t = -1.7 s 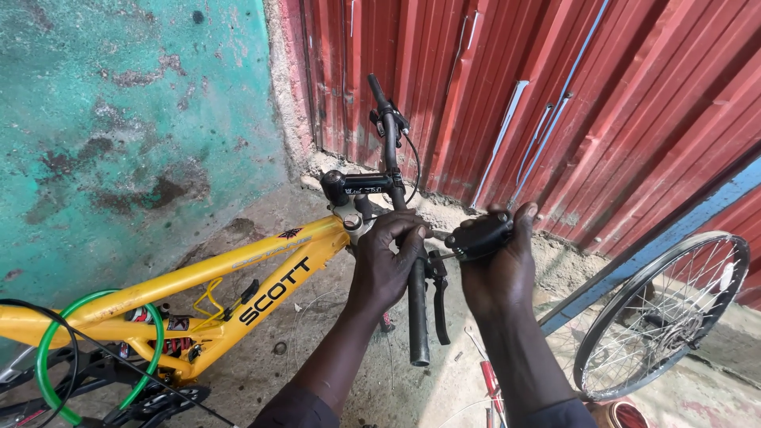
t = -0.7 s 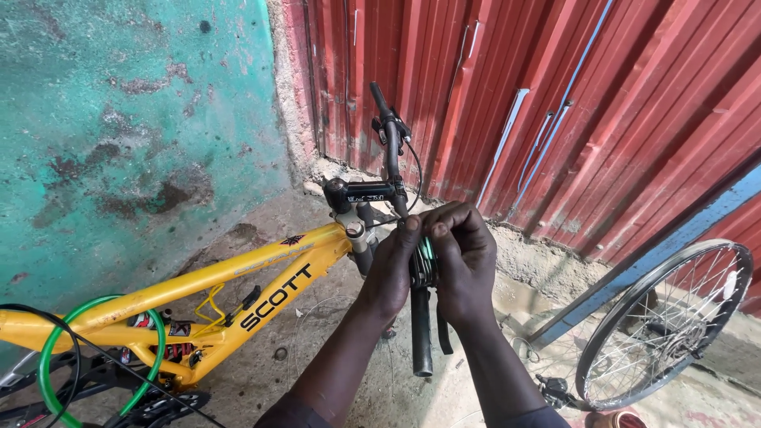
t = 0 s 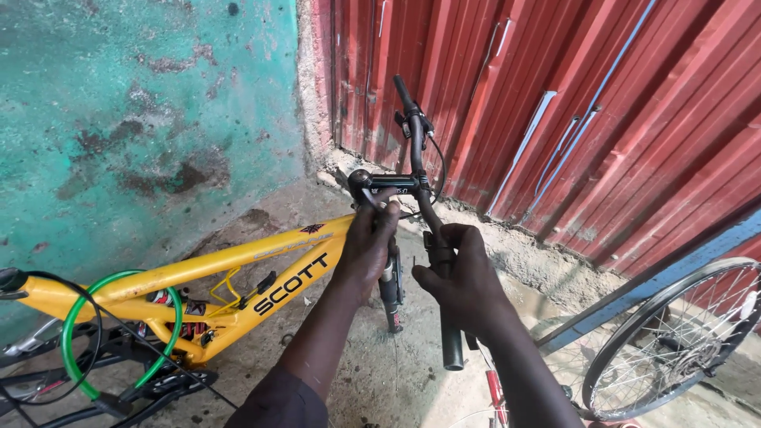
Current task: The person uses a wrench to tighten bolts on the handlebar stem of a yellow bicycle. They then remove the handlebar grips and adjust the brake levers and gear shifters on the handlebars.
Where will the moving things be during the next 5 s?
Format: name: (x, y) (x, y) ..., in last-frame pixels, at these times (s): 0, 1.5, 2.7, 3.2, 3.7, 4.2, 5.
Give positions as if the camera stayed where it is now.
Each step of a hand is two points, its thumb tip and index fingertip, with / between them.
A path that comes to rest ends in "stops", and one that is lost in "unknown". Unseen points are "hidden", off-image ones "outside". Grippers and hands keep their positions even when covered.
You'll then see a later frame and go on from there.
black folding multi-tool: (380, 216) (399, 233) (405, 234) (405, 234) (420, 239) (409, 264) (427, 221)
left hand: (395, 205)/(396, 191) (414, 237)/(416, 237) (422, 228)/(410, 235) (430, 227)/(421, 255) (436, 228)/(403, 227) (381, 273)/(432, 225) (440, 251)/(416, 233)
right hand: (417, 274)/(446, 234) (422, 279)/(435, 238) (427, 264)/(432, 240) (427, 261)/(433, 236) (429, 262)/(432, 227) (430, 259)/(434, 240) (433, 265)/(454, 239)

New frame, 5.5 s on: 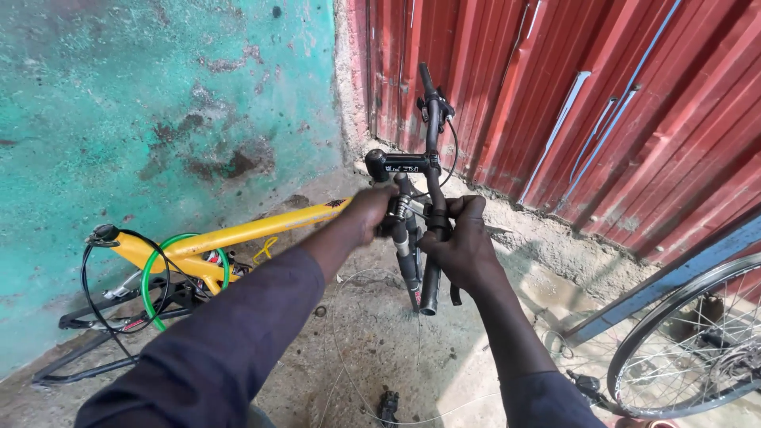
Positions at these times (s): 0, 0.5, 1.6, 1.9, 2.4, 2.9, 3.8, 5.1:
black folding multi-tool: (397, 209) (405, 229) (429, 195) (404, 207) (398, 228) (386, 240) hidden (394, 371)
black gear shifter: (439, 221) (441, 219) (449, 226) (441, 223) (439, 223) (442, 225) (437, 226) (435, 242)
left hand: (400, 188)/(397, 199) (426, 245)/(411, 238) (432, 223)/(442, 188) (420, 185)/(416, 194) (425, 237)/(404, 228) (400, 243)/(390, 242) (388, 243)/(389, 246) (450, 176)/(441, 203)
right hand: (431, 237)/(454, 212) (432, 236)/(454, 212) (443, 235)/(457, 214) (440, 238)/(453, 216) (434, 239)/(452, 218) (437, 240)/(453, 218) (430, 240)/(452, 216) (442, 234)/(444, 233)

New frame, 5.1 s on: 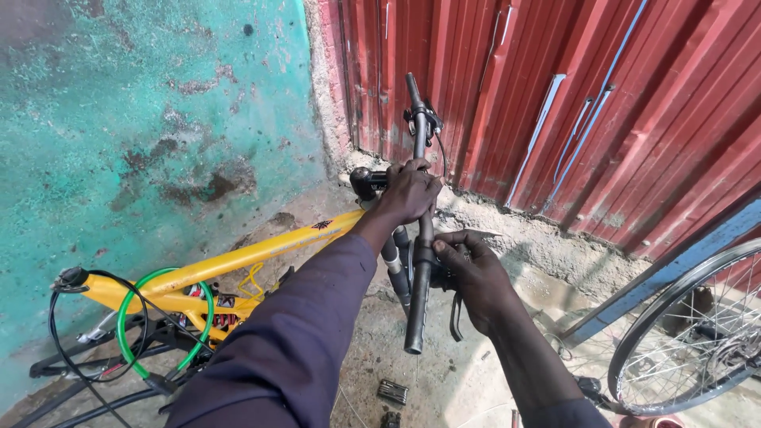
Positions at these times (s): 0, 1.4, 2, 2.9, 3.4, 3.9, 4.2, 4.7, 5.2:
black brake lever: (452, 289) (439, 362) (478, 308) (455, 366) (527, 295) (460, 263) (462, 264) (460, 275) (465, 254)
black gear shifter: (428, 251) (433, 240) (433, 240) (434, 348) (529, 264) (433, 245) (433, 246) (437, 250) (467, 221)
left hand: (439, 181)/(431, 209) (438, 169)/(431, 196) (442, 172)/(435, 197) (436, 166)/(431, 191) (444, 164)/(438, 186) (426, 168)/(433, 163) (312, 213)/(298, 204) (286, 255)/(263, 232) (284, 255)/(275, 241)
right hand: (435, 243)/(437, 241) (423, 302)/(414, 324) (467, 262)/(450, 269) (418, 348)/(417, 338) (544, 232)/(524, 227) (413, 270)/(411, 236) (421, 266)/(413, 238) (430, 260)/(417, 232) (485, 194)/(457, 184)

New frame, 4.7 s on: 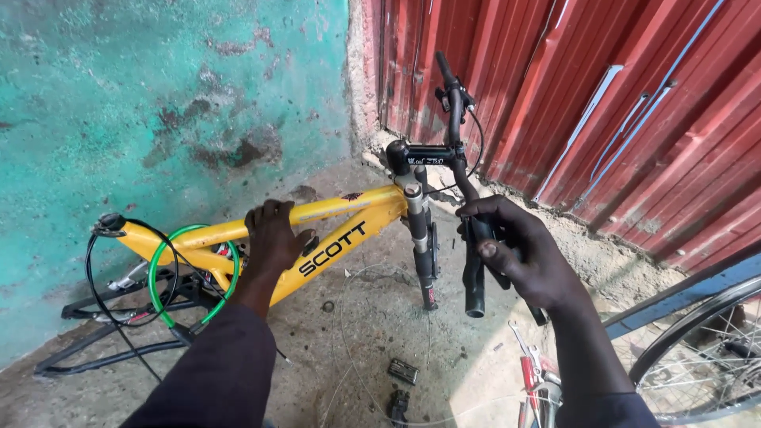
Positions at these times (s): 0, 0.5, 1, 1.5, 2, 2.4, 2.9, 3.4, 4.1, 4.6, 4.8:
black brake lever: (509, 264) (511, 243) (503, 252) (510, 261) (521, 273) (527, 279) (525, 292) (487, 319) (574, 305) (576, 311) (567, 319)
black gear shifter: (487, 235) (520, 208) (509, 223) (521, 228) (521, 236) (525, 246) (519, 263) (471, 275) (546, 265) (551, 272) (536, 280)
left hand: (313, 230)/(291, 204) (311, 230)/(302, 215) (310, 231)/(303, 213) (310, 231)/(303, 213) (306, 230)/(296, 196) (306, 230)/(293, 200) (308, 230)/(298, 198) (310, 228)/(293, 199) (307, 231)/(297, 199) (310, 229)/(292, 204) (311, 226)/(295, 208)
right hand: (479, 245)/(464, 215) (543, 181)/(509, 168) (531, 197)/(488, 195) (550, 208)/(501, 198) (544, 213)/(514, 207) (544, 224)/(518, 203) (537, 227)/(504, 226) (488, 250)/(461, 261) (574, 217)/(535, 236) (571, 227)/(534, 240) (553, 233)/(515, 249)

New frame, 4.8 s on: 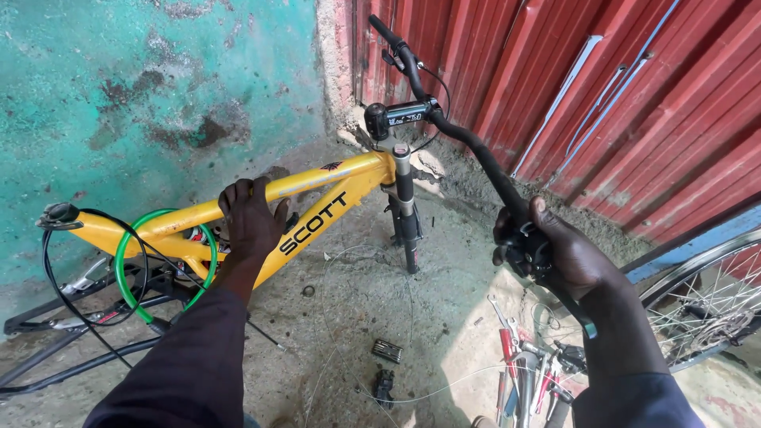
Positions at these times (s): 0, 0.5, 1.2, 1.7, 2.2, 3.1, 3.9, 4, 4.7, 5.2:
yellow Scott bicycle frame with handlebar: (310, 203) (313, 208) (312, 205) (311, 200) (317, 208) (316, 210) (313, 212) (316, 214) (306, 218) (306, 218)
black brake lever: (554, 285) (577, 266) (580, 270) (578, 269) (625, 275) (643, 275) (530, 264) (499, 278) (429, 303) (439, 288)
black gear shifter: (523, 247) (551, 225) (550, 223) (549, 222) (581, 215) (601, 211) (507, 186) (474, 200) (392, 248) (380, 294)
left hand: (285, 203)/(267, 183) (286, 205)/(271, 188) (289, 208)/(264, 181) (289, 207)/(263, 180) (292, 202)/(267, 195) (301, 207)/(281, 192) (305, 207)/(290, 191) (302, 206)/(291, 189) (366, 230)/(385, 235) (387, 261)/(389, 286)
right hand: (541, 199)/(501, 218) (532, 223)/(535, 215) (532, 225)/(526, 206) (533, 220)/(524, 199) (552, 234)/(561, 204) (555, 224)/(593, 198) (482, 191)/(483, 158) (441, 207)/(444, 177) (443, 212)/(395, 226) (450, 228)/(417, 250)

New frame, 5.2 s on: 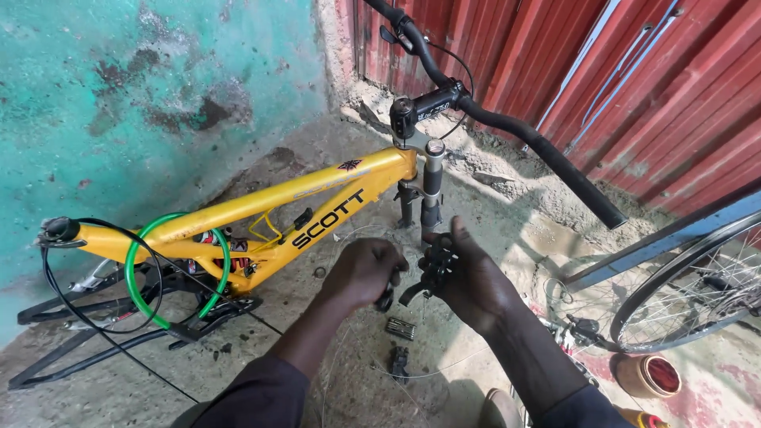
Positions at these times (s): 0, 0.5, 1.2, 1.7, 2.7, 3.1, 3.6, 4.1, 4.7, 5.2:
black brake lever: (452, 276) (426, 260) (329, 199) (300, 204) (289, 158) (361, 220) (355, 347) hidden hidden hidden
black gear shifter: (390, 283) (418, 295) (462, 335) (442, 333) (401, 364) (401, 364) (435, 349) (438, 327) (375, 186) (335, 181)
left hand: (396, 248)/(399, 274) (427, 248)/(427, 277) (338, 195)/(349, 201) (312, 199)/(318, 207) (279, 179)/(271, 167) (345, 203)/(352, 193) (359, 350)/(358, 347) (353, 328)/(351, 325) (340, 164)/(386, 166) (287, 163)/(351, 168)
right hand: (462, 213)/(427, 237) (434, 234)/(434, 234) (459, 329)/(460, 341) (440, 333)/(460, 339) (447, 232)/(433, 216) (454, 246)/(450, 229) (438, 343)/(449, 336) (434, 327)/(433, 336) (430, 202)/(399, 205) (461, 210)/(468, 197)

